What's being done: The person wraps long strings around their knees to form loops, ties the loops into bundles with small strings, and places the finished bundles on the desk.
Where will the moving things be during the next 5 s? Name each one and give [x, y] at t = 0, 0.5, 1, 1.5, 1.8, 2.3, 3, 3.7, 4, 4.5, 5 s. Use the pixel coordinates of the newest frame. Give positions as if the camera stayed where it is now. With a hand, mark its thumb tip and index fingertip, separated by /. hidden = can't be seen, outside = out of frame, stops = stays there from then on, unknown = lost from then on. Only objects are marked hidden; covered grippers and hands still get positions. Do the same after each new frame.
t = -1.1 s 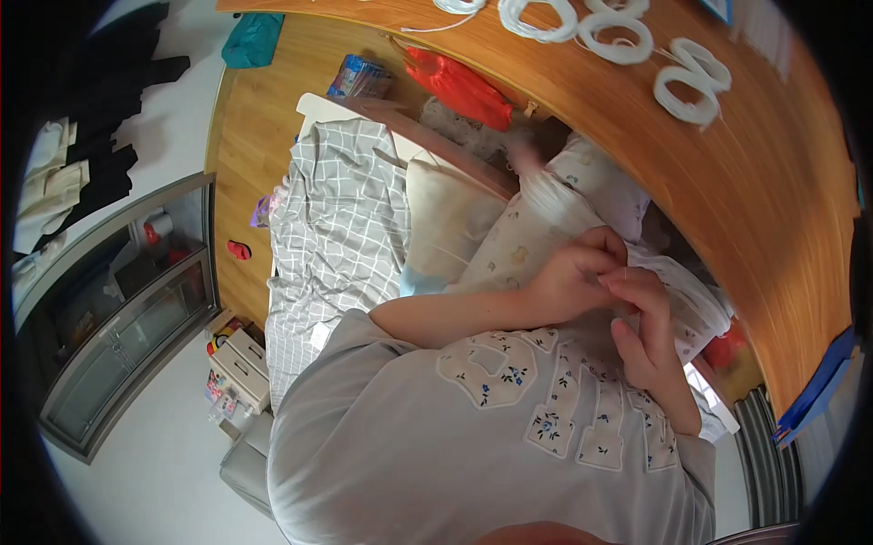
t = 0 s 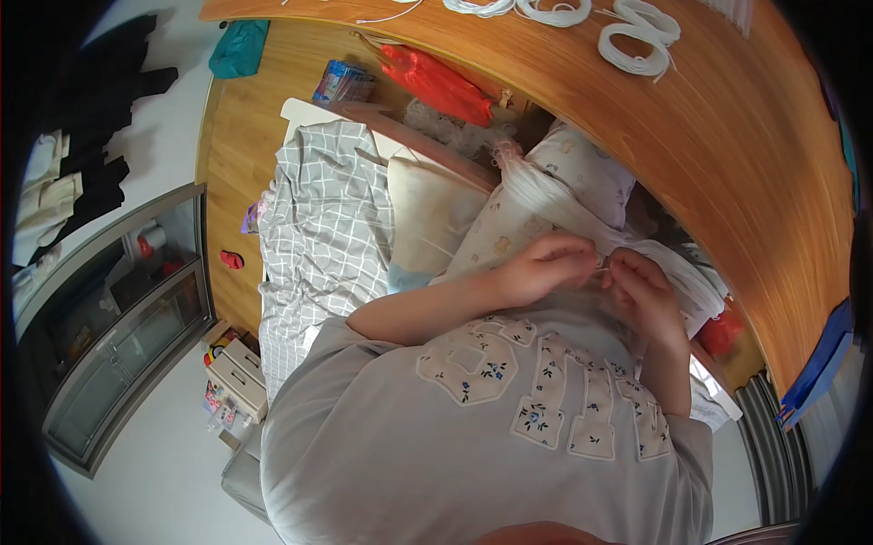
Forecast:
thin white string: [602, 267] [590, 273] [614, 297] [618, 323] [643, 314] [612, 311] [632, 305] [631, 291] [623, 318] [610, 287] [630, 285]
left hand: [589, 257]/[587, 279] [576, 239]/[583, 265] [588, 330]/[580, 296] [595, 332]/[600, 343] [620, 346]/[608, 314] [605, 261]/[628, 280] [624, 309]/[622, 316] [622, 314]/[594, 308] [628, 325]/[589, 312] [606, 281]/[599, 291] [626, 271]/[619, 276]
right hand: [611, 270]/[602, 280] [597, 284]/[598, 283] [614, 326]/[609, 331] [612, 339]/[610, 349] [621, 347]/[618, 358] [621, 340]/[620, 350] [620, 335]/[618, 335] [619, 331]/[615, 334] [623, 334]/[620, 335] [612, 317]/[610, 322] [629, 311]/[623, 316]

